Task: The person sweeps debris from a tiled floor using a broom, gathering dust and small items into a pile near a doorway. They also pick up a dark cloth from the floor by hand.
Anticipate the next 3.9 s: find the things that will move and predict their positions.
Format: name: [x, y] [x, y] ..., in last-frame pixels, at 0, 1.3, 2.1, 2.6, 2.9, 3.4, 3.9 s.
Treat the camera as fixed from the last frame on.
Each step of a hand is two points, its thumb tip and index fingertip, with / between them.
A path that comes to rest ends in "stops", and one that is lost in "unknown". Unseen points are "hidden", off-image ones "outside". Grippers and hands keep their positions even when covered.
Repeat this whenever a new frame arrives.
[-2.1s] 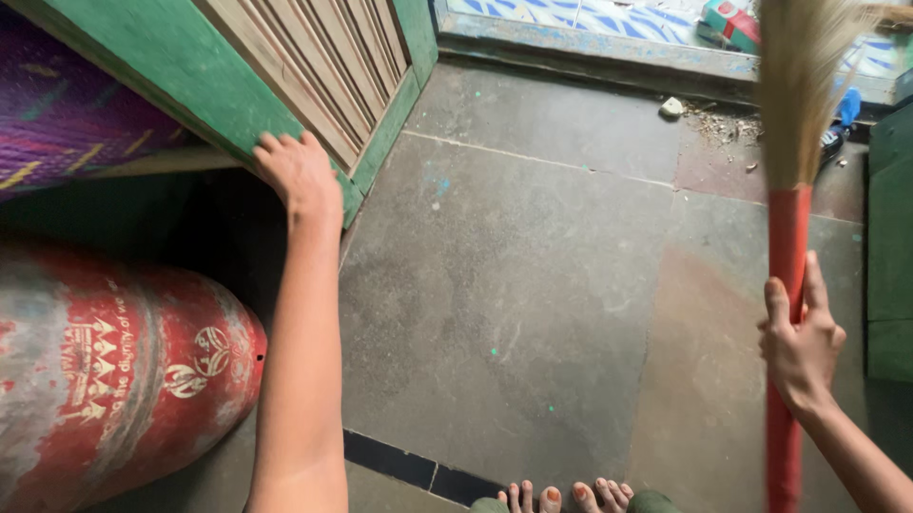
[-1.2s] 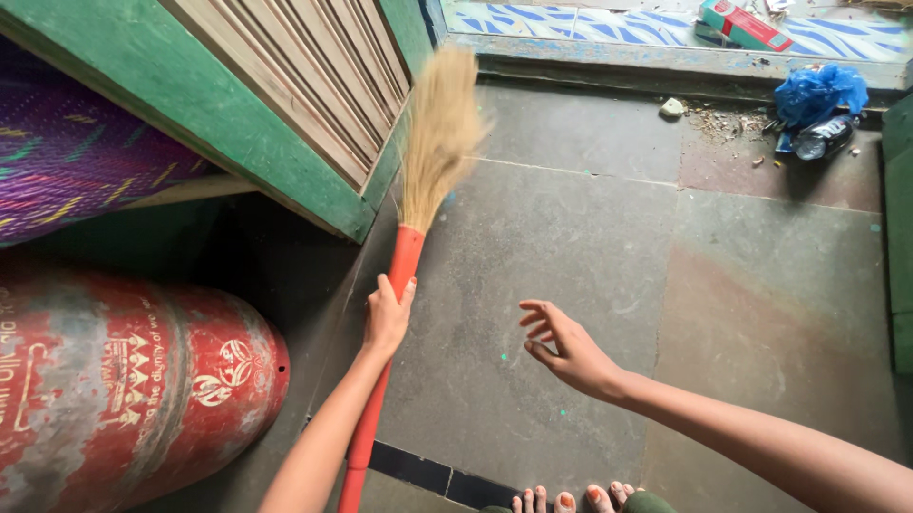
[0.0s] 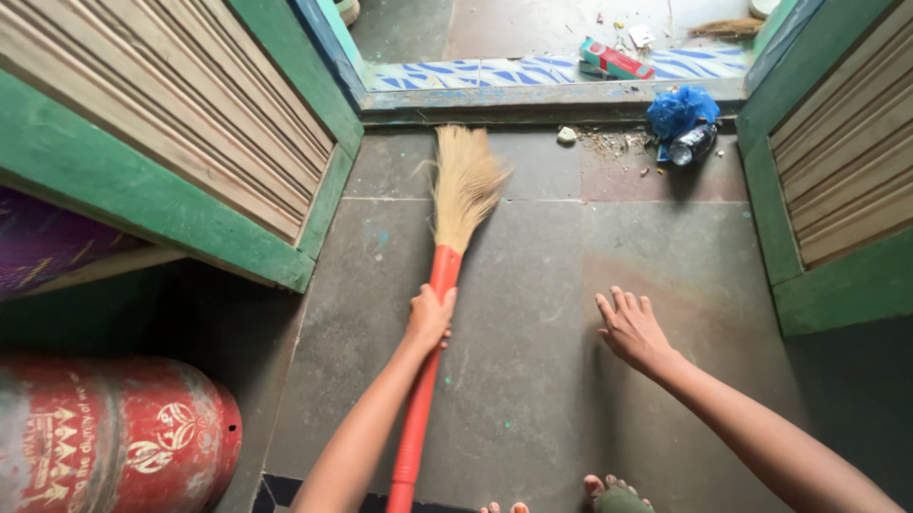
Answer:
grass broom with red handle: [445, 271] [472, 198] [535, 314] [571, 189] [557, 198] [555, 208] [572, 232]
small blue wrapper: [662, 152] [662, 152] [662, 152] [617, 115] [631, 121] [660, 133] [660, 133]
left hand: [455, 289]/[437, 299] [445, 212]/[439, 209] [511, 323]/[496, 311] [533, 203]/[530, 199] [543, 222]/[517, 217] [528, 219]/[529, 214] [535, 244]/[537, 229]
right hand: [605, 331]/[602, 293] [533, 420]/[518, 407] [524, 431]/[504, 421] [519, 419]/[506, 411] [521, 419]/[509, 410] [522, 422]/[511, 414] [527, 414]/[516, 407]

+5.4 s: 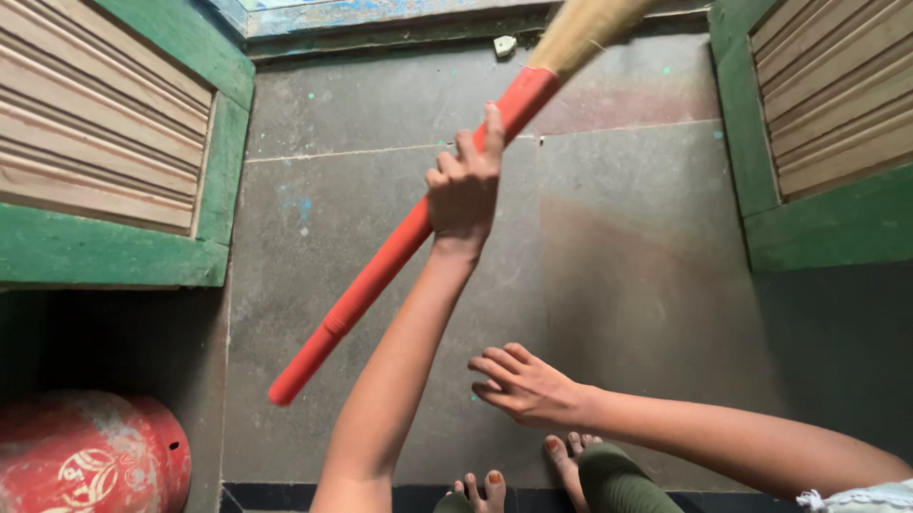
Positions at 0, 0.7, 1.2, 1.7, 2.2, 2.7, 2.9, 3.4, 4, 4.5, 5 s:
grass broom with red handle: [522, 97] [431, 164] [439, 77] [450, 74] [659, 419] [605, 181] [570, 172] [538, 257] [619, 158] [415, 160] [588, 160]
left hand: [470, 142]/[490, 102] [400, 196]/[408, 162] [433, 132]/[400, 88] [464, 162]/[443, 113] [226, 221]/[227, 207] [324, 172]/[312, 166] [310, 94]/[288, 57] outside [473, 318]/[445, 304] outside [210, 7]/outside
right hand: [493, 397]/[477, 387] [488, 395]/[478, 386] [498, 380]/[475, 362] [478, 203]/[482, 150] [726, 460]/[717, 408] [614, 232]/[641, 242] [588, 235]/[608, 238] [573, 281]/[583, 266] [628, 250]/[648, 255] [442, 189]/[468, 175] [544, 187]/[561, 174]

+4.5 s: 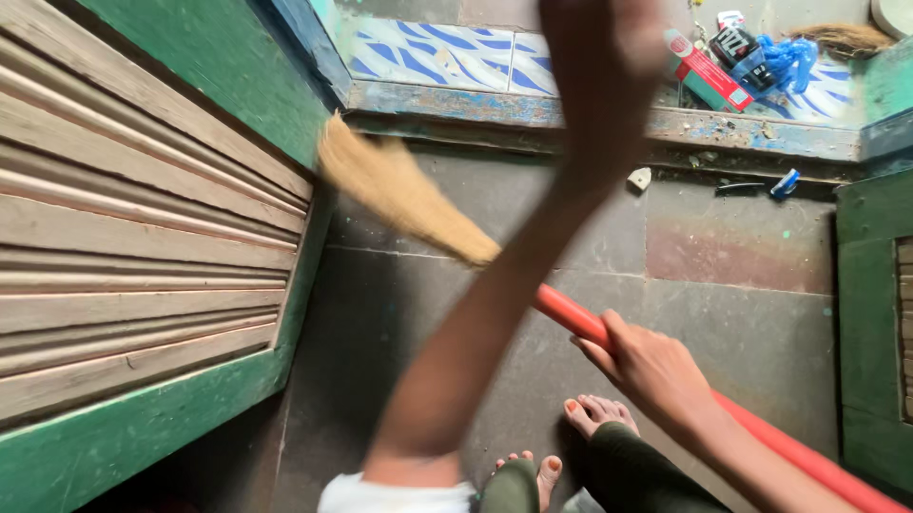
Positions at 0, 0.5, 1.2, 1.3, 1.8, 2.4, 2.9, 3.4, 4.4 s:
grass broom with red handle: [549, 301] [728, 326] [768, 368] [760, 385] [898, 293] outside [667, 95] [617, 182] [617, 188]
left hand: [550, 31]/outside [376, 109]/[379, 54] outside outside [666, 30]/[629, 56] [576, 59]/[581, 58] [668, 104]/[650, 109] [610, 204]/[612, 169] [610, 211]/[621, 160]
right hand: [584, 347]/[614, 335] [669, 342]/[687, 330] [714, 369]/[731, 363] [759, 384]/[777, 385] [878, 360]/[879, 360] outside/[744, 8] [589, 154]/[578, 156] [560, 206]/[570, 193] [554, 244]/[566, 234]

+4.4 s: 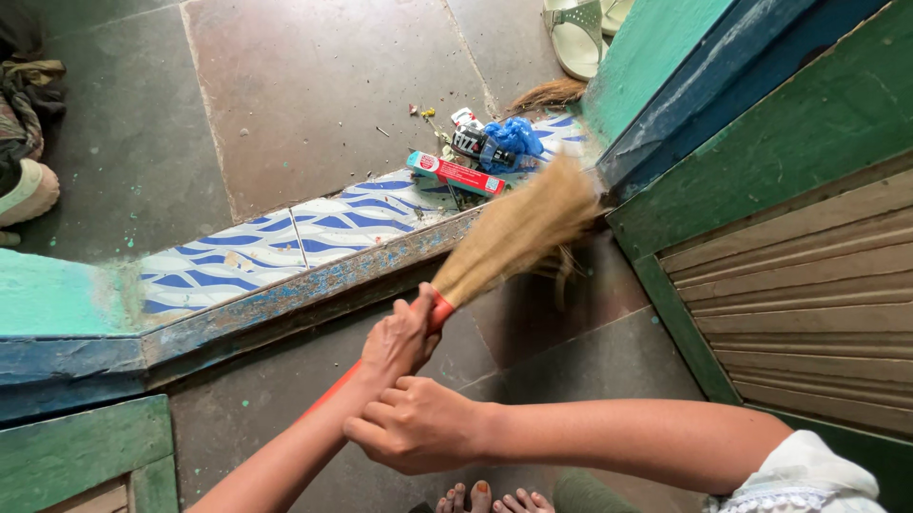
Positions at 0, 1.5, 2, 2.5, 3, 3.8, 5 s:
grass broom with red handle: [432, 311] [376, 264] [272, 253] [294, 298] [260, 380] [266, 389] [254, 398]
small white stone-like chunk: [475, 278] [475, 278] [475, 278] [475, 278] [475, 278] [475, 278] [480, 306]
left hand: [438, 332]/[423, 286] [396, 281]/[368, 240] [311, 247]/[269, 231] [320, 311]/[284, 264] [289, 376]/[249, 362] [293, 377]/[259, 406] [351, 367]/[323, 371]
right hand: [370, 444]/[374, 431] [454, 231]/[446, 221] [438, 217]/[450, 213] [542, 119]/[545, 106] [508, 282]/[531, 259] [482, 298]/[486, 274] [496, 309]/[489, 286]

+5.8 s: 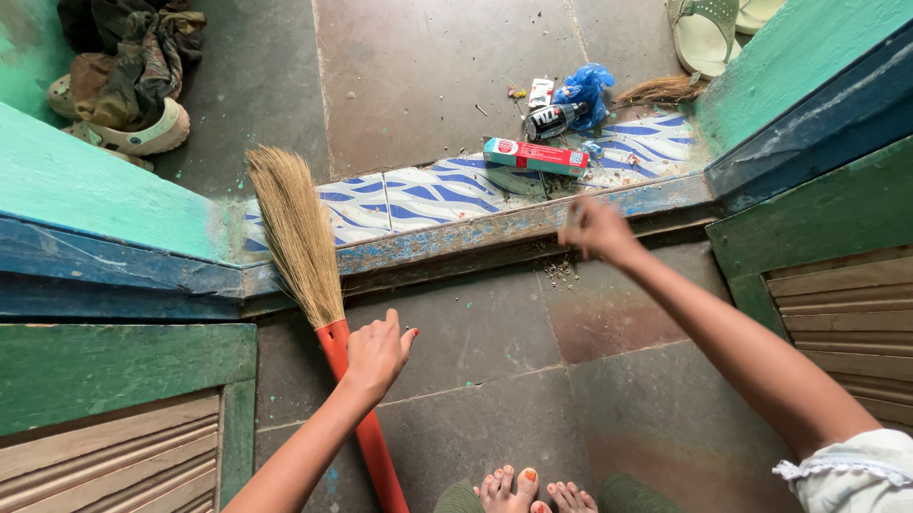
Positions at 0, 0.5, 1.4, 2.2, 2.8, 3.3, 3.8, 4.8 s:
small white stone-like chunk: [483, 179] [393, 56] stops
left hand: [415, 331]/[389, 333] [415, 333]/[390, 334] [431, 261]/[429, 253] [426, 255]/[425, 251] stops
right hand: [562, 236]/[568, 216] [594, 239]/[598, 236] [587, 272]/[558, 251] [586, 222]/[566, 208] [564, 208]/[549, 196] [457, 331]/[424, 318] [590, 290]/[557, 267] [615, 288]/[598, 258]

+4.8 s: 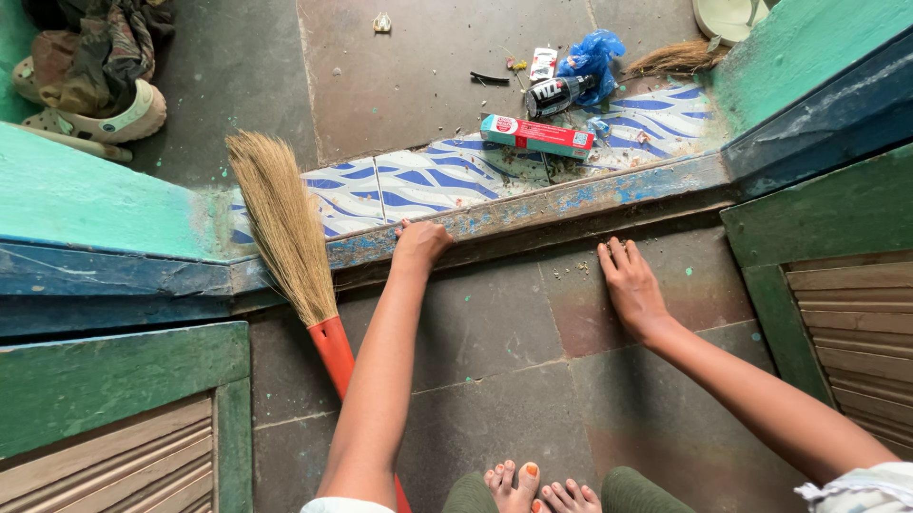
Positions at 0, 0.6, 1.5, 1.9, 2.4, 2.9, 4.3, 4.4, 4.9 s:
right hand: [622, 274]/[605, 243] [616, 200]/[615, 196] [605, 283]/[600, 243] [580, 287]/[592, 246] [592, 290]/[570, 253] [595, 290]/[565, 268] [588, 151]/[583, 139] [590, 152]/[585, 140] [595, 164]/[590, 156]

